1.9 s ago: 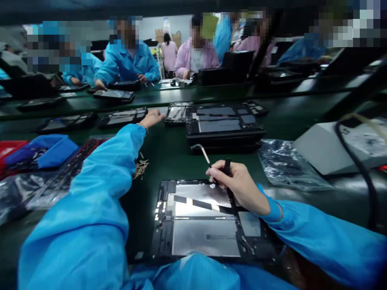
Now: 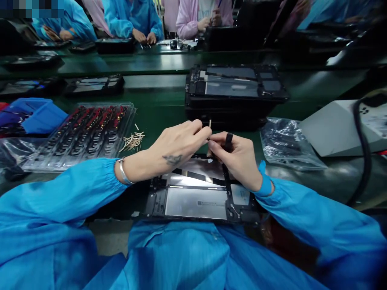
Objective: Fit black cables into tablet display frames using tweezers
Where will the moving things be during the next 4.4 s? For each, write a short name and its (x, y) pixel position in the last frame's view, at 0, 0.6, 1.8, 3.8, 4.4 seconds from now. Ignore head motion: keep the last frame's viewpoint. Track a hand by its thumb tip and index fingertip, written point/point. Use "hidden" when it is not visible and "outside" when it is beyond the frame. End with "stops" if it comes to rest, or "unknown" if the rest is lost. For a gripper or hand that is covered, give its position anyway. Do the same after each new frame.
black tweezers: (228, 142) (223, 146) (235, 137) (236, 145) (236, 141)
thin black flex cable: (210, 135) (201, 140) (212, 142) (199, 158) (204, 143)
beige adhesive backing strip: (210, 125) (142, 132) hidden hidden hidden
left hand: (202, 138)/(199, 140) (137, 132)/(135, 138) (213, 153)/(205, 139) (158, 184)/(158, 177) (205, 140)/(198, 147)
right hand: (208, 143)/(206, 145) (204, 147)/(204, 151) (210, 140)/(214, 144) (214, 145)/(218, 149) (212, 143)/(209, 143)

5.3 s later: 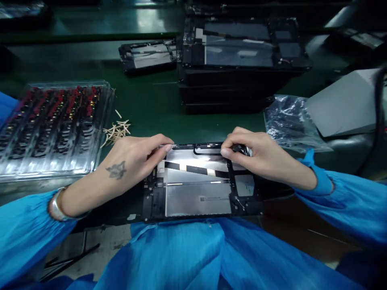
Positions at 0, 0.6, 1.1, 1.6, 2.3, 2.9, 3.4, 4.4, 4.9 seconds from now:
black tablet display frame with silver back: (201, 182) (201, 182) (201, 182) (201, 182) (201, 182) (201, 182) (202, 180) hidden (242, 138)
black tweezers: (241, 149) (241, 148) (241, 148) (242, 146) (236, 150) (279, 157) (225, 234) outside (313, 169)
thin black flex cable: (206, 150) (210, 151) (210, 150) (213, 149) (211, 151) (227, 151) (216, 152) hidden hidden
left hand: (170, 148)/(172, 146) (186, 161)/(192, 157) (183, 160)/(190, 158) (187, 159)/(199, 153) (186, 159)/(200, 151) (202, 153)/(221, 150) (208, 140)/(208, 145) (232, 149)/(197, 140) (195, 112)/(179, 145)
right hand: (223, 151)/(224, 155) (226, 151)/(227, 154) (226, 151)/(228, 155) (225, 148)/(229, 152) (228, 151)/(229, 154) (245, 155)/(229, 154) (229, 256)/(202, 204) (336, 157)/(361, 128) (273, 155)/(266, 130)

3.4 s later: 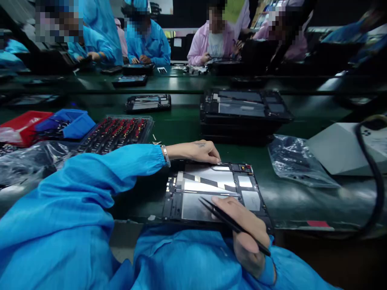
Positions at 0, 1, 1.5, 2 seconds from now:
black tablet display frame with silver back: (215, 196) (321, 118) (244, 162) (273, 120)
black tweezers: (233, 225) (351, 197) (299, 184) (330, 175)
left hand: (221, 162)/(220, 166) (233, 153)/(216, 150) (213, 139)/(201, 158) (222, 146)/(209, 146)
right hand: (237, 246)/(216, 199) (303, 170)/(314, 154) (270, 172)/(263, 155) (286, 159)/(291, 143)

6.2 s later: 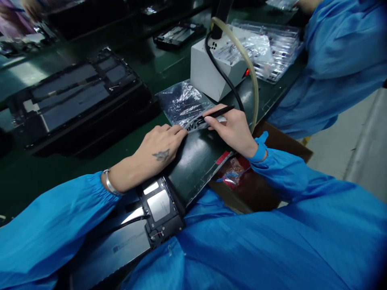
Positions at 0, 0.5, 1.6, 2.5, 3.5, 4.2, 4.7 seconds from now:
black tablet display frame with silver back: (124, 230) (124, 230) hidden hidden (107, 264) stops
black tweezers: (215, 114) (213, 115) outside (184, 155) (89, 185) (94, 165) (98, 151)
left hand: (174, 141)/(185, 135) (177, 141)/(187, 135) (366, 95)/(354, 98) unknown
right hand: (203, 117)/(202, 115) (201, 120)/(198, 118) outside (176, 164)/(164, 161) (79, 202)/(93, 196) (82, 183)/(96, 175) (85, 163)/(95, 155)

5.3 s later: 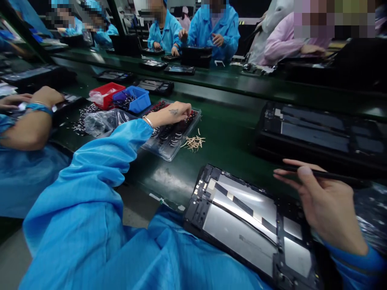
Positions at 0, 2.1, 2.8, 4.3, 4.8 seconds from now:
black tweezers: (320, 174) (269, 169) (293, 163) hidden (308, 191)
thin black flex cable: hidden (242, 153) (258, 161) hidden (245, 193)
left hand: (185, 115)/(188, 115) (179, 142)/(191, 145) (253, 171)/(239, 175) (156, 199)/(160, 199) (174, 199)/(179, 195)
right hand: (301, 164)/(288, 163) (249, 168)/(246, 171) (263, 159)/(261, 162) unknown

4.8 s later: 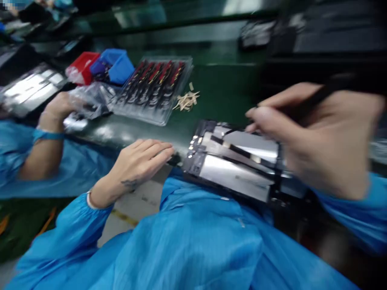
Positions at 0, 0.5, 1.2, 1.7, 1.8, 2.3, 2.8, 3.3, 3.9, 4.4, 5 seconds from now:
black tweezers: (311, 103) (335, 84) (311, 125) (306, 145) (304, 145) (301, 144) (301, 144) (307, 143) (300, 145) (295, 146) (327, 207)
thin black flex cable: (236, 130) (269, 93) (258, 116) (265, 135) (265, 136) (264, 137) (265, 137) (269, 137) (266, 137) (266, 137) (281, 131)
left hand: (170, 155)/(176, 151) (257, 95)/(234, 111) (231, 121)/(239, 110) (237, 128)/(244, 129) (237, 134)/(245, 134) (233, 136)/(242, 138) (238, 135)/(243, 136) (241, 135)/(254, 134) (237, 136)/(252, 136) (239, 135)/(254, 135) (264, 126)/(256, 133)
right hand: (253, 111)/(252, 118) (287, 81)/(268, 100) (278, 120)/(278, 129) (289, 144)/(286, 149) (288, 144)/(285, 149) (287, 143)/(283, 150) (286, 142)/(283, 149) (285, 140)/(284, 146) (286, 142)/(288, 149) (286, 143)/(287, 150) (308, 210)/(238, 171)

